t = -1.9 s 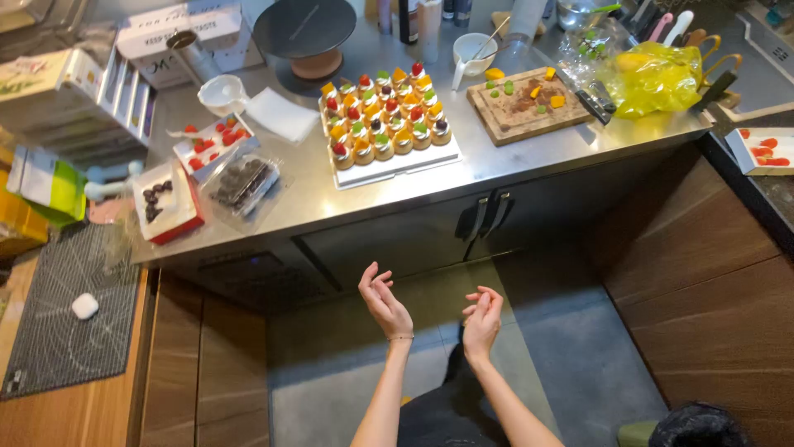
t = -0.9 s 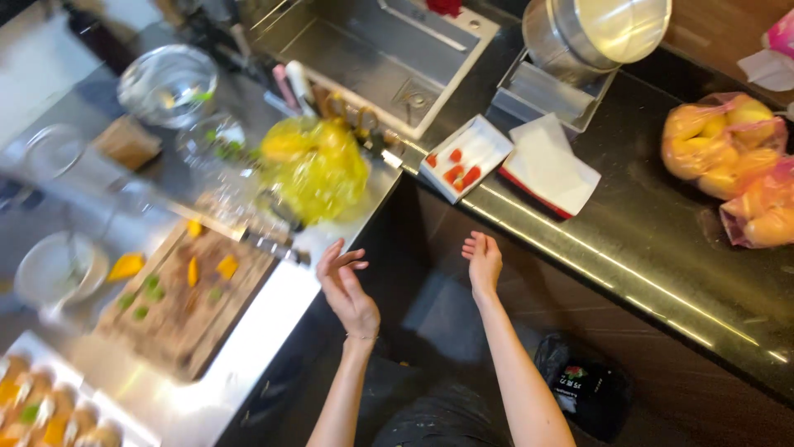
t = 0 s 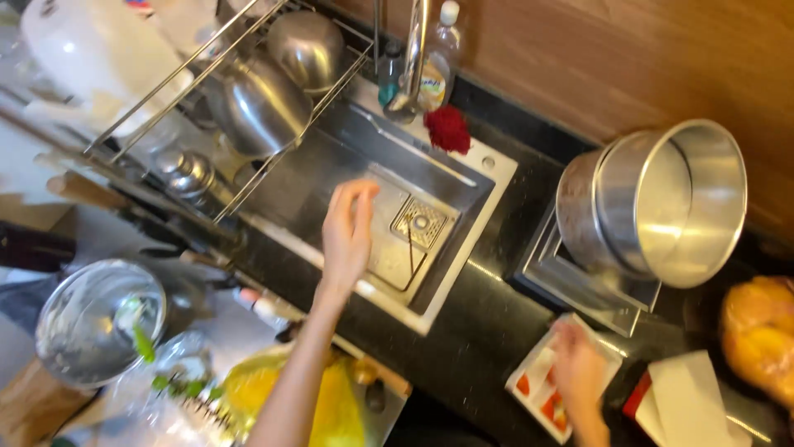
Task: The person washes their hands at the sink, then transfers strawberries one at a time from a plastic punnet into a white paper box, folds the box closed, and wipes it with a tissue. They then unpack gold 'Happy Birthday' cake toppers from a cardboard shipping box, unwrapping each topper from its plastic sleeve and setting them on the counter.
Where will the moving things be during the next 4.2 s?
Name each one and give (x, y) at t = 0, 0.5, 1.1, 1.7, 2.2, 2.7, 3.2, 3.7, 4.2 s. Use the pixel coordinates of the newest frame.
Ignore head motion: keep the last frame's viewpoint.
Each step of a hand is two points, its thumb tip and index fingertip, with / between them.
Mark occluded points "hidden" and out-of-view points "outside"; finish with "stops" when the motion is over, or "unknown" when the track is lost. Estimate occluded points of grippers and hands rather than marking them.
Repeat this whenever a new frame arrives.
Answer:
chrome faucet handle: (397, 104) (412, 61) (427, 47) (427, 47) (427, 47) (427, 47) (427, 47) (427, 47) (411, 62)
left hand: (363, 195)/(372, 190) (417, 98)/(421, 88) (403, 184)/(409, 180) (413, 184)/(411, 202) (409, 181)/(414, 188) (408, 165)/(416, 175) (426, 165)/(425, 166) (423, 172)/(429, 187) (412, 67)/(421, 82)
right hand: (561, 328)/(556, 327) (432, 161)/(420, 160) (407, 172)/(404, 175) (415, 179)/(409, 183) (418, 170)/(412, 172) (407, 163)/(412, 179) (428, 164)/(409, 176) (418, 178)/(421, 186) (416, 195)/(422, 203)

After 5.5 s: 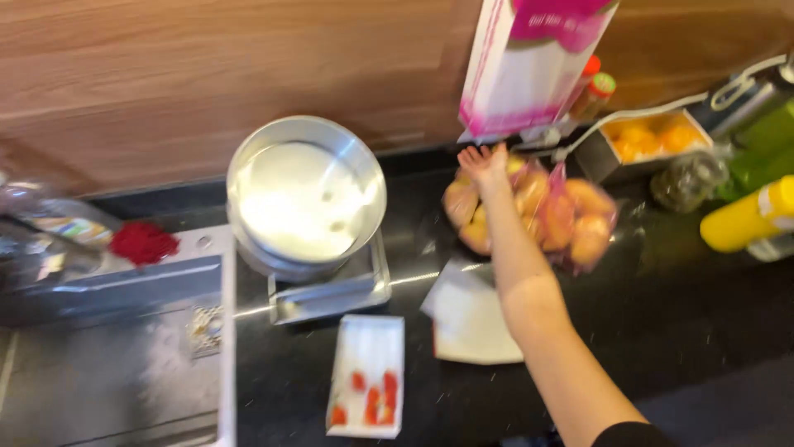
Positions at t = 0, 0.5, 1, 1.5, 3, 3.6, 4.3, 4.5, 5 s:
pink and white paper towel pack: (531, 65) (471, 82) (501, 89) (501, 89) hidden hidden hidden hidden hidden
white paper towel: hidden (441, 185) (488, 249) (550, 239) outside outside outside outside outside
white paper towel: hidden hidden (469, 186) (428, 246) outside outside outside outside outside
right hand: (503, 137)/(478, 137) (453, 171)/(451, 175) (495, 253)/(489, 253) (566, 263)/(557, 267) outside outside outside outside outside

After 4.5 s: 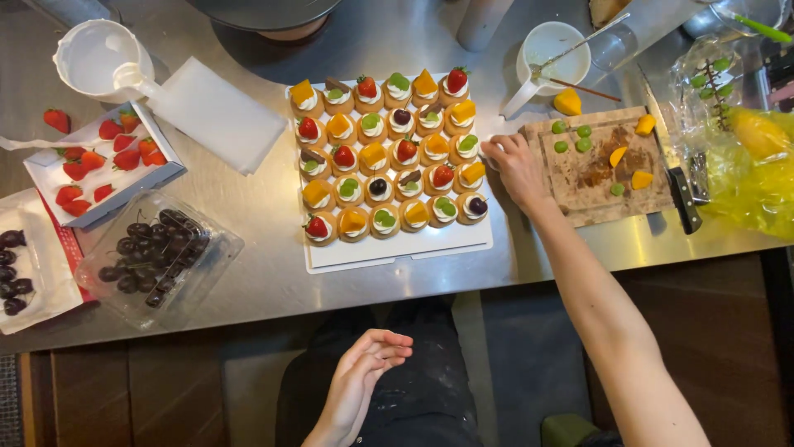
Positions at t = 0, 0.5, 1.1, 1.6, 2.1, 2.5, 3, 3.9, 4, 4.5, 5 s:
blue-sided white strawberry tray: (105, 165) (105, 165) (105, 165) (105, 165) (105, 165) (105, 165) (105, 165) (105, 165) (105, 165) (89, 162) outside
white paper towel: (491, 151) (511, 184) (508, 246) (502, 206) (618, 223) (569, 255) (482, 293) (230, 260) (211, 230) hidden hidden
white paper towel: (491, 151) (511, 184) (508, 246) (502, 206) (618, 223) (569, 255) (482, 293) (230, 260) (211, 230) hidden hidden
red strawberry: (57, 120) (57, 120) (57, 120) (57, 120) (57, 120) (57, 120) (57, 120) (57, 120) (57, 120) (47, 118) outside
left hand: (384, 360)/(404, 343) (332, 345)/(351, 333) (331, 335)/(346, 325) (329, 331)/(344, 325) (333, 328)/(347, 321) (329, 314)/(346, 307) (263, 349)/(275, 334) outside outside (59, 121)/(31, 111) outside
right hand: (494, 159)/(484, 147) (516, 197)/(510, 187) (514, 256)/(508, 239) (510, 216)/(500, 201) (625, 228)/(625, 215) (578, 269)/(574, 253) (486, 305)/(482, 290) (239, 267)/(225, 254) (222, 237)/(211, 224) (155, 145)/(174, 145) (92, 123)/(111, 123)

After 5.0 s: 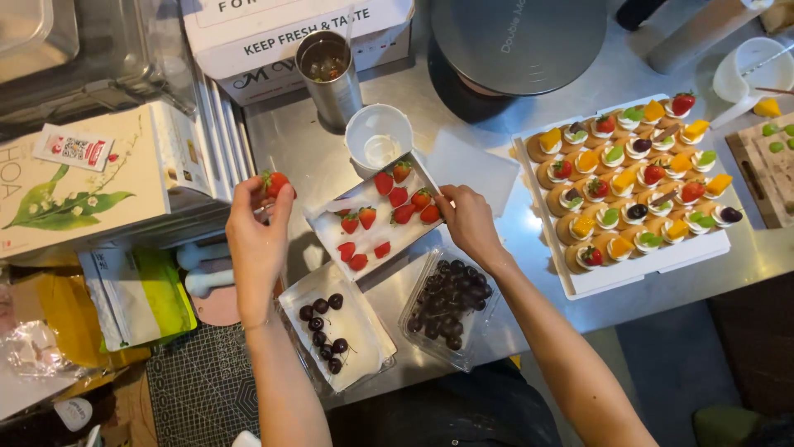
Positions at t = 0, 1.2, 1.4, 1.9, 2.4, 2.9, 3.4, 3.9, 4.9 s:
blue-sided white strawberry tray: (378, 215) outside outside outside outside stops
white foam strips: (333, 227) (333, 227) (333, 227) (333, 227) (333, 227) outside outside outside outside
red strawberry: (275, 185) outside hidden hidden hidden hidden hidden hidden hidden
left hand: (283, 187)/(265, 180) outside outside outside outside outside outside outside outside
right hand: (439, 197)/(440, 193) outside outside outside outside outside outside outside outside

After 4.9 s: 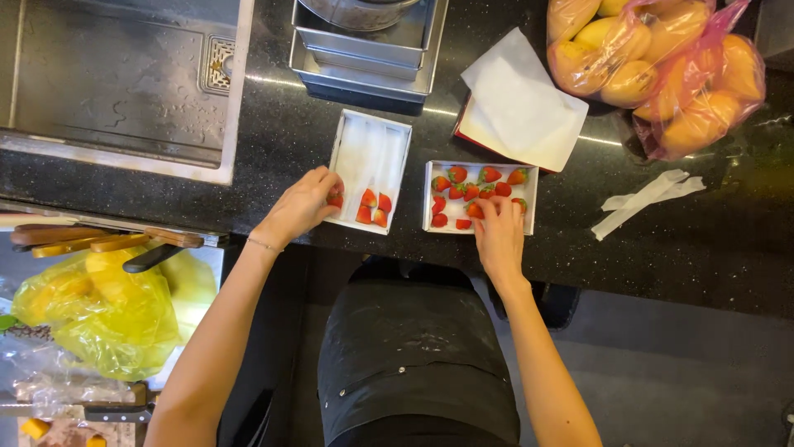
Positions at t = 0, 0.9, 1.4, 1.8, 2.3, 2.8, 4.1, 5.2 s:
red strawberry: (383, 201) (383, 201) (374, 203) (502, 185) (509, 183) (501, 178) hidden hidden
red strawberry: (368, 197) (368, 197) (358, 197) (358, 201) (351, 198) (299, 192) (447, 175) (464, 160)
red strawberry: (363, 214) (363, 214) (354, 212) (352, 214) (318, 200) (281, 184) hidden hidden
left hand: (338, 212)/(338, 191) (454, 212)/(440, 203) (361, 213)/(349, 191) (362, 211)/(350, 192) (358, 206)/(345, 190) (283, 188)/(278, 178) (449, 180)/(433, 161) (465, 168)/(453, 153)
right hand: (474, 220)/(482, 201) (461, 207)/(462, 201) (375, 212)/(379, 197) (491, 191)/(508, 177) (509, 197)/(525, 179) (361, 216)/(359, 206) (492, 194)/(485, 180) (472, 179)/(477, 167)

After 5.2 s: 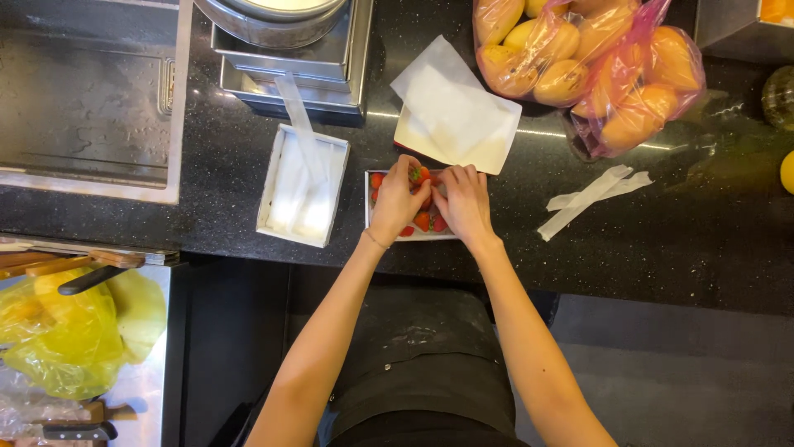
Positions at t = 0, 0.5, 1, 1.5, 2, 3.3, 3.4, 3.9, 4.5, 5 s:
white foam sheet: (448, 99) (448, 99) (448, 99) (448, 99) (448, 99) (448, 99) (470, 126) (475, 112) (297, 188) (294, 199)
folded white tissue liner: hidden hidden hidden hidden hidden hidden hidden (460, 124) (446, 111) (467, 127)
left hand: (427, 181)/(414, 167) (426, 177)/(411, 163) (421, 183)/(414, 173) (397, 189)/(398, 186) (406, 205)/(414, 188) (370, 230)/(361, 217) (368, 232)/(356, 218) (335, 261)/(333, 249) (314, 210)/(303, 190) (326, 209)/(296, 188)
right hand: (435, 192)/(440, 179) (430, 197)/(431, 172) (434, 191)/(439, 178) (433, 193)/(426, 185) (443, 207)/(452, 193) (486, 180)/(491, 185) (468, 156)/(474, 152) (498, 135)/(500, 128) (446, 148)/(454, 131) (486, 149)/(486, 146)

